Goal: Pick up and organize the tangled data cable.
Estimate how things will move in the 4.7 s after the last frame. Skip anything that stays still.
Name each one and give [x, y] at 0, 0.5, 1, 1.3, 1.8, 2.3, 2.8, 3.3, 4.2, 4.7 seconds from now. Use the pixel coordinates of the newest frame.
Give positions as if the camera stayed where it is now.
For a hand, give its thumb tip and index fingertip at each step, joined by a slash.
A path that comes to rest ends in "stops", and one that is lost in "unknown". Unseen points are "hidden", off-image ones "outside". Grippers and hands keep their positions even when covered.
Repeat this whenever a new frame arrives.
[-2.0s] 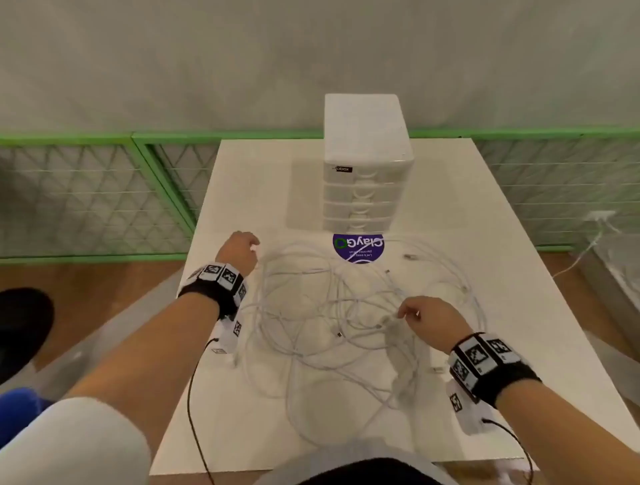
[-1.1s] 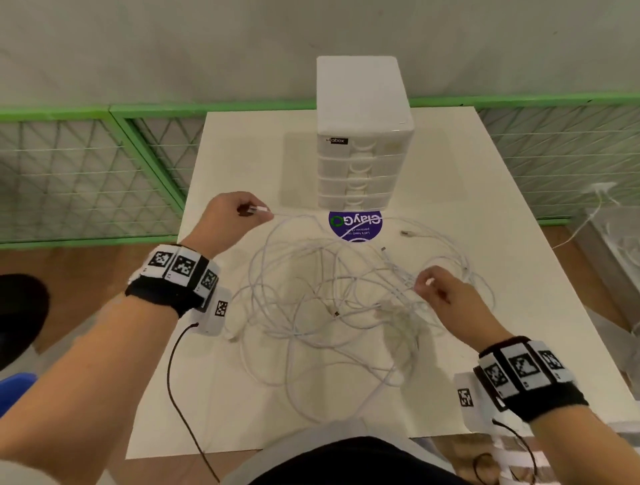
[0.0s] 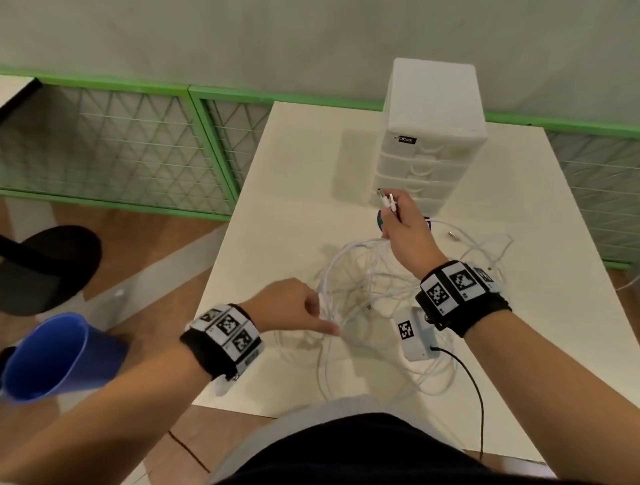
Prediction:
bunch of white data cables: [375, 298] [370, 288] [391, 289] [399, 299] [411, 290] [413, 290] [417, 281] [411, 276] [416, 282] [428, 279]
left hand: [338, 329]/[309, 324] [307, 225]/[308, 235] [392, 237]/[404, 194] [413, 213]/[400, 226] [411, 214]/[426, 231] [416, 205]/[424, 211] [419, 160]/[433, 178] [384, 186]/[393, 201] [399, 198]/[410, 213] [413, 183]/[417, 198]
right hand: [386, 207]/[376, 191] [395, 227]/[384, 210] [430, 222]/[419, 208] [450, 241]/[451, 229] [408, 230]/[401, 229] [401, 251]/[407, 215] [403, 257]/[396, 241] [416, 275]/[415, 237] [518, 239]/[510, 233] [490, 191]/[478, 186]

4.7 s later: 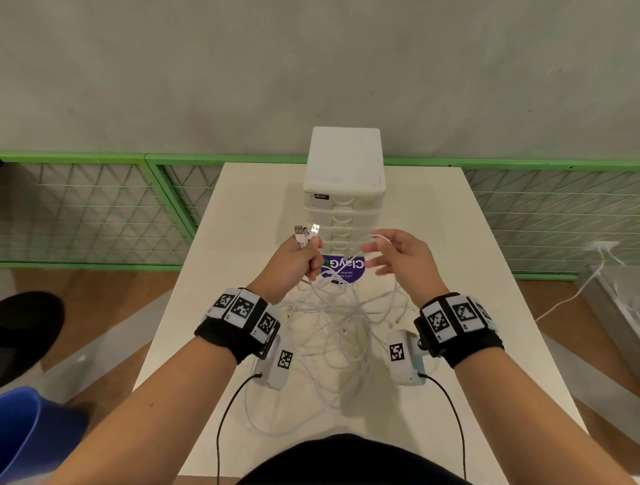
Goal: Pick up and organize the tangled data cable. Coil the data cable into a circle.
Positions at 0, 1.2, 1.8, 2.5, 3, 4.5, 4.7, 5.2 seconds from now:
bunch of white data cables: [338, 320] [308, 308] [323, 308] [322, 316] [326, 318] [322, 304] [333, 307] [340, 300]
left hand: [317, 237]/[321, 250] [297, 192]/[300, 214] [285, 165]/[283, 193] [290, 202]/[290, 208] [320, 221]/[310, 255] [315, 144]/[281, 174] [299, 150]/[268, 182] [319, 202]/[314, 241]
right hand: [380, 239]/[371, 234] [296, 249]/[289, 251] [333, 281]/[332, 280] [309, 235]/[298, 248] [305, 251]/[303, 246] [298, 293]/[296, 294] [322, 294]/[323, 281] [351, 194]/[343, 190]

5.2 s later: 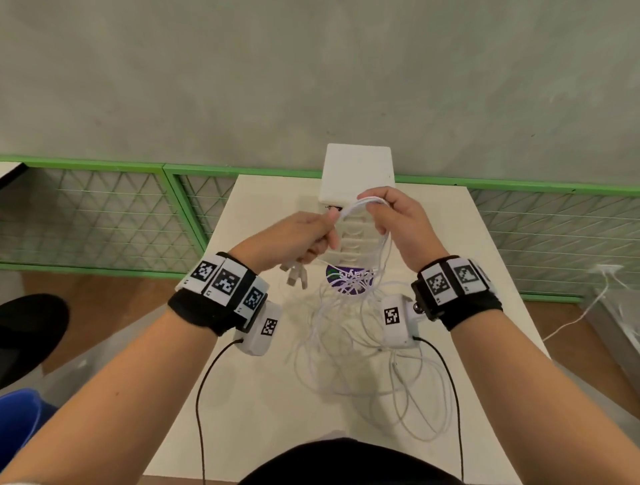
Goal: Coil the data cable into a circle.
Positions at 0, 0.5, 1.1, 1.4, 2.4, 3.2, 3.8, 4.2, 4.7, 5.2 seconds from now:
bunch of white data cables: [355, 305] [345, 305] [350, 323] [344, 317] [338, 271] [337, 277] [343, 290] [342, 281] [346, 276] [346, 293]
left hand: [338, 211]/[333, 248] [332, 146]/[366, 158] [362, 258]/[330, 271] [350, 244]/[312, 234] [335, 190]/[299, 213] [349, 191]/[318, 213] [338, 175]/[316, 202] [331, 218]/[304, 245] [309, 136]/[325, 166] [354, 237]/[320, 256]
right hand: [368, 206]/[360, 201] [320, 252]/[319, 275] [348, 264]/[339, 270] [336, 276]/[344, 273] [360, 268]/[362, 275] [330, 250]/[321, 251] [338, 263]/[344, 242] [355, 205]/[348, 207] [332, 259]/[330, 262] [335, 254]/[337, 252]

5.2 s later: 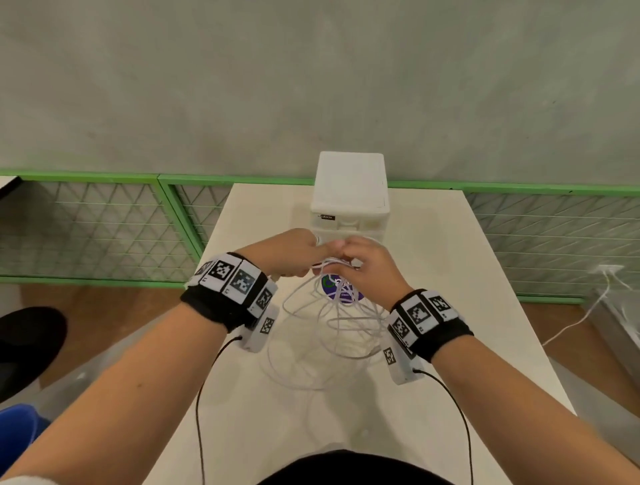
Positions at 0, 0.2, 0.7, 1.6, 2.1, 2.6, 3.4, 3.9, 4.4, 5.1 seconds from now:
bunch of white data cables: [338, 305] [346, 302] [352, 258] [343, 286] [346, 284] [346, 272] [341, 271] [330, 271] [331, 275] [322, 290]
left hand: [344, 248]/[310, 268] [344, 256]/[312, 258] [312, 205]/[287, 222] [330, 222]/[308, 242] [325, 217]/[301, 240] [344, 240]/[307, 250] [331, 266]/[311, 268] [319, 249]/[301, 259] [336, 256]/[306, 261] [337, 254]/[318, 267]
right hand: [326, 265]/[328, 263] [331, 276]/[338, 264] [382, 282]/[381, 248] [356, 251]/[347, 251] [347, 263]/[345, 255] [354, 247]/[353, 248] [358, 211]/[357, 217] [355, 248]/[355, 239] [354, 250]/[361, 255] [322, 311]/[324, 308]

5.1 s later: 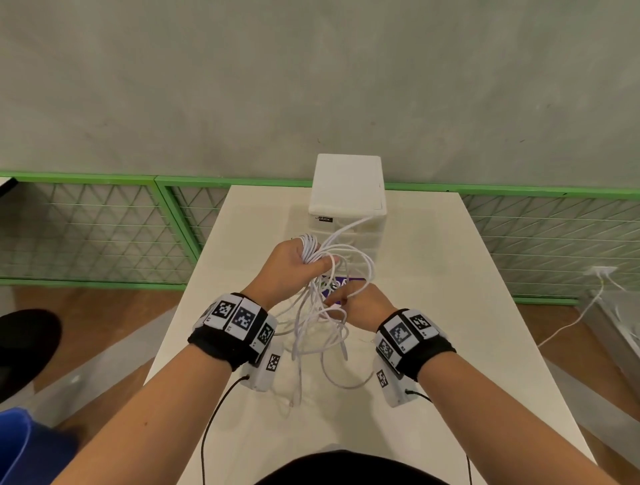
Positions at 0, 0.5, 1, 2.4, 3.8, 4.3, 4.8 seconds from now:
bunch of white data cables: [320, 292] [326, 302] [330, 291] [326, 298] [343, 255] [350, 252] [331, 246]
left hand: [335, 256]/[316, 269] [350, 264]/[330, 276] [330, 253]/[299, 261] [322, 281]/[313, 257] [349, 187]/[334, 195] [339, 181]/[320, 197] [281, 141]/[270, 160]
right hand: [320, 313]/[322, 310] [327, 319]/[326, 320] [338, 291]/[339, 285] [377, 263]/[379, 260] [346, 288]/[342, 285] [349, 276]/[369, 237] [364, 284]/[361, 277]

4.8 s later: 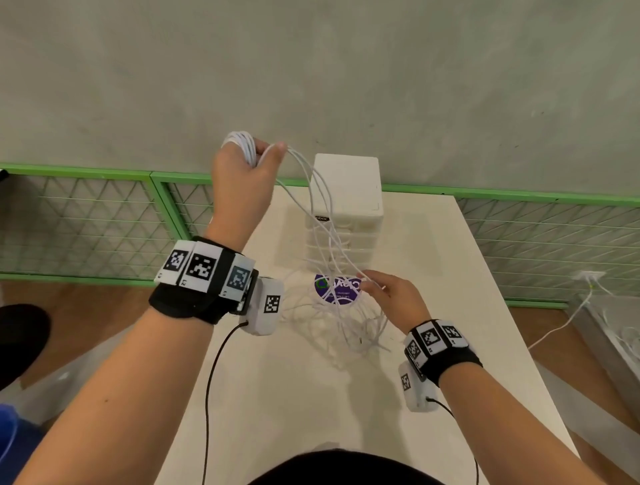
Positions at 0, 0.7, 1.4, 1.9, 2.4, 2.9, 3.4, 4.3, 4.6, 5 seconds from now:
bunch of white data cables: [328, 245] [341, 267] [325, 232] [349, 265] [347, 256] [338, 244] [319, 262] [330, 220] [325, 196] [318, 195]
left hand: [281, 139]/[270, 158] [360, 224]/[330, 253] [293, 115]/[322, 138] [352, 225]/[326, 261] [374, 232]/[338, 256] [320, 135]/[325, 191] [331, 193]/[315, 217] [348, 197]/[323, 215] [332, 151]/[316, 174] [326, 159]/[306, 178]
right hand: [360, 283]/[357, 277] [348, 215]/[339, 199] [326, 284]/[326, 297] [350, 236]/[348, 241] [354, 234]/[342, 230] [335, 271]/[332, 275] [324, 288]/[316, 289] [351, 255]/[362, 228] [331, 261]/[324, 263] [329, 268]/[338, 241]

